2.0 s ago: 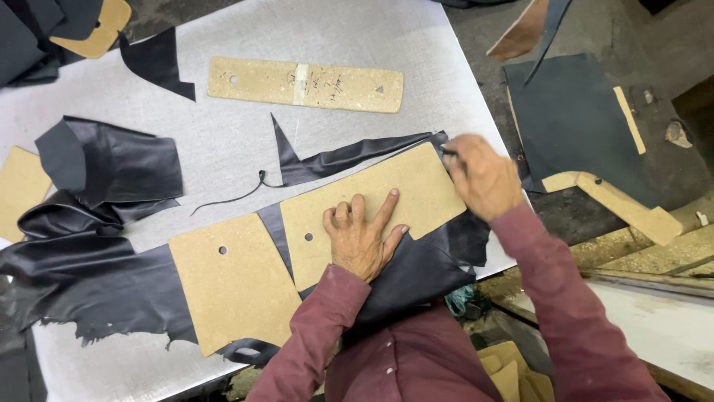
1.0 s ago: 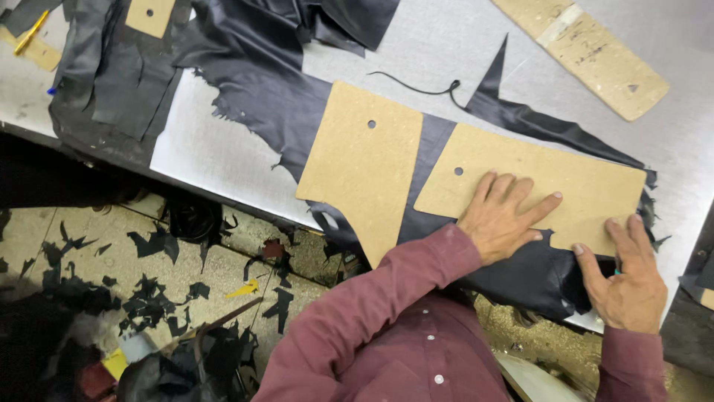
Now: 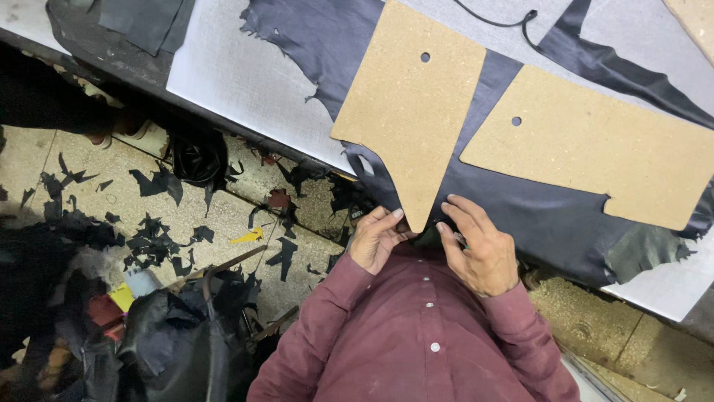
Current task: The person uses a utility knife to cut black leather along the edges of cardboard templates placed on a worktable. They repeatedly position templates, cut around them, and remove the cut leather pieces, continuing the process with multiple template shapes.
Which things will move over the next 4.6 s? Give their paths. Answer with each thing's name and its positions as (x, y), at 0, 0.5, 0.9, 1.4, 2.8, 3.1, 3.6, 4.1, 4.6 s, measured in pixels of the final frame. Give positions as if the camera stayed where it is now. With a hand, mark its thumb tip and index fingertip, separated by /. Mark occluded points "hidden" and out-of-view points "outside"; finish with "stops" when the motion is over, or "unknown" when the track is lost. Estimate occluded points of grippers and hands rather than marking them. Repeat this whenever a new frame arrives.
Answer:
pointed curved cardboard template: (413, 109) (412, 109) (410, 109) (410, 111) (385, 234) (428, 181) (408, 122) (399, 100) (405, 103)
large black leather hide: (460, 145) (471, 132) (470, 124) (475, 171) stops
teal utility knife: hidden hidden hidden hidden (484, 271) (499, 260) (508, 148) (502, 111) (473, 203)
left hand: (395, 212)/(402, 210) (401, 218)/(404, 215) (406, 218)/(409, 212) (408, 218)/(390, 212) (281, 188)/(279, 167) (327, 193)/(323, 183) (383, 189)/(376, 166) (393, 175)/(373, 144) (381, 169)/(376, 147)
right hand: (443, 229)/(447, 206) (432, 222)/(442, 193) (429, 220)/(441, 191) (433, 219)/(441, 191) (452, 268)/(445, 256) (476, 235)/(468, 226) (474, 143)/(474, 135) (469, 113)/(471, 96) (448, 178)/(453, 160)

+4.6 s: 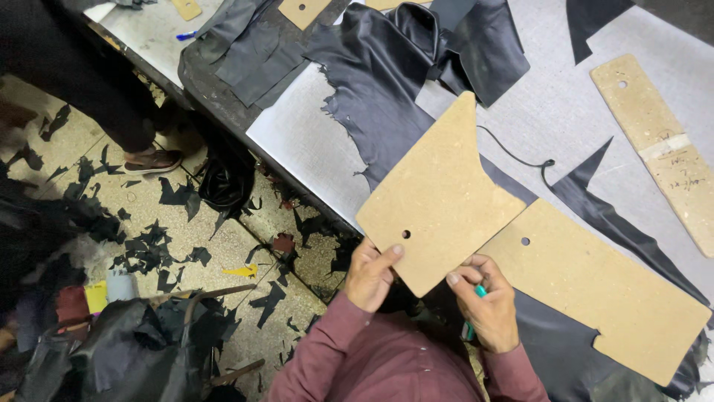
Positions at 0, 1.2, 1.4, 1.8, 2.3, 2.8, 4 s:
pointed curved cardboard template: (438, 203) (455, 217) (447, 225) (444, 222) (446, 221) (440, 219) (490, 248)
teal utility knife: (476, 304) (455, 335) (437, 338) (431, 338) (441, 338) (433, 332) (491, 382)
left hand: (402, 249)/(402, 228) (478, 164)/(482, 145) (475, 170)/(486, 152) (434, 159)/(461, 143) (430, 165)/(456, 143) (426, 162)/(450, 143) (437, 192)/(452, 159)
right hand: (459, 274)/(466, 260) (440, 309)/(434, 305) (423, 311)/(420, 310) (419, 311)/(417, 307) (427, 312)/(422, 315) (422, 307)/(417, 310) (478, 353)/(475, 341)

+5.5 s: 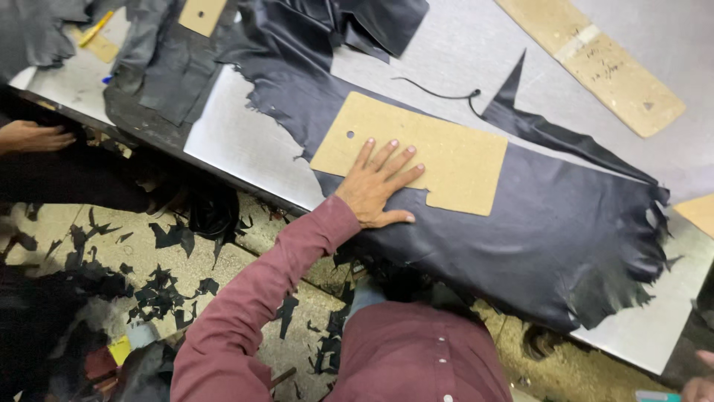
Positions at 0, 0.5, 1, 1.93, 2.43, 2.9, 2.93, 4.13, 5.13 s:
long notched cardboard template: (413, 154) (410, 147) (405, 148) (435, 157) (424, 162) (401, 149) (399, 148) (394, 151) (394, 151)
pointed curved cardboard template: (698, 214) hidden hidden hidden hidden (661, 200) (661, 200) outside outside
pointed black leather offcut strip: (541, 131) (541, 131) (541, 131) (541, 131) (541, 131) (541, 131) (541, 131) (584, 137) (641, 138)
teal utility knife: (660, 398) hidden hidden hidden hidden hidden hidden outside outside
left hand: (413, 220)/(421, 167) (408, 211)/(420, 162) (404, 211)/(416, 161) (441, 225)/(444, 181) (395, 197)/(427, 179) (377, 187)/(403, 163) (376, 187)/(401, 163) (549, 101)/(553, 90) (481, 316)/(481, 255)

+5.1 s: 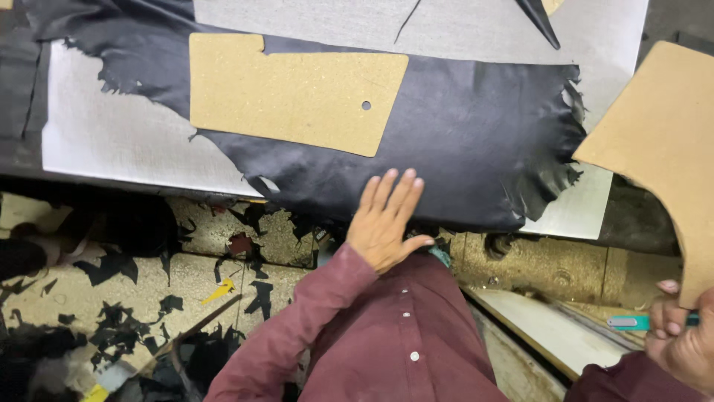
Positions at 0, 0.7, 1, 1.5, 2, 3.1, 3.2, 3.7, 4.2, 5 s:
pointed curved cardboard template: (667, 140) (496, 249) (427, 175) (416, 166) (428, 163) (512, 150) (497, 135) (488, 143) (454, 154) (434, 155)
large black leather hide: (357, 162) (357, 162) (357, 162) (357, 162) (357, 162) (366, 162) (363, 165) (357, 168) (344, 167) (336, 166)
teal utility knife: (647, 322) (661, 210) (648, 175) (538, 249) hidden (516, 255) (510, 272) (530, 297) (457, 316) (467, 277)
left hand: (434, 241)/(419, 182) (406, 263)/(403, 240) (390, 250)/(382, 242) (387, 240)/(384, 233) (380, 217)/(381, 208) (392, 234)/(395, 233) (396, 236)/(396, 226) (407, 249)/(410, 238) (405, 249)/(409, 242) (404, 253)/(404, 247)
right hand: (712, 289)/(666, 292) (609, 218)/(592, 211) (610, 143)/(605, 117) (510, 235)/(514, 215) (474, 219)/(485, 182) (497, 243)/(490, 233) (486, 257)/(483, 241) (507, 260)/(503, 256) (438, 259)/(433, 258) (447, 263)/(446, 250)

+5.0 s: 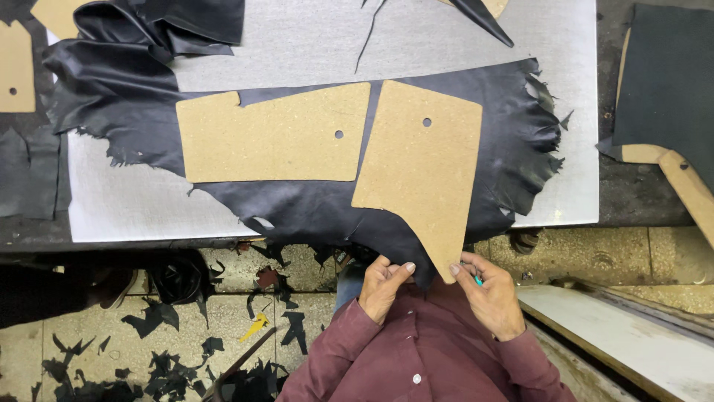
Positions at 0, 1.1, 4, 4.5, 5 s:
long notched cardboard template: (273, 136) (273, 136) (309, 146) (349, 139) (345, 134)
pointed curved cardboard template: (422, 165) (416, 167) (445, 153) stops
large black leather hide: (329, 192) (331, 198) hidden (276, 181) (214, 181)
teal utility knife: (477, 280) (477, 280) hidden hidden (333, 144)
left hand: (410, 266)/(410, 260) (417, 276)/(417, 267) (243, 184)/(227, 166) (208, 168)/(199, 180) (233, 160)/(220, 164)

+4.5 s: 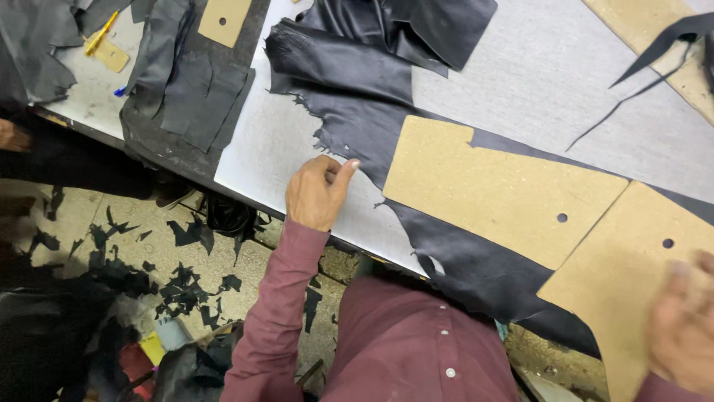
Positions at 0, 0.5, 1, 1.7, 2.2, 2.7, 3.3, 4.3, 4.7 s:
long notched cardboard template: (502, 195) (508, 193) (509, 197) (504, 197) (508, 201) (505, 202) (496, 203) (490, 207) (488, 211)
large black leather hide: (491, 259) (432, 236) (430, 230) (421, 220) (422, 218) (450, 240) stops
teal utility knife: hidden (502, 205) (501, 206) (501, 206) (503, 208) (504, 207) hidden (538, 344) (538, 345)
left hand: (362, 167)/(345, 173) (384, 168)/(371, 166) (371, 184)/(372, 173) (383, 99)/(384, 55) (371, 74)/(388, 36) (399, 197)/(407, 154) (390, 206)/(410, 158) (379, 205)/(405, 160) (378, 206)/(403, 163)
right hand: (634, 264)/(638, 246) (449, 185)/(429, 148) (444, 189)/(428, 150) (444, 187)/(428, 148) (444, 191)/(428, 152) (444, 194)/(436, 159) (512, 265)/(522, 245) (506, 274)/(512, 253) (504, 279)/(509, 260)

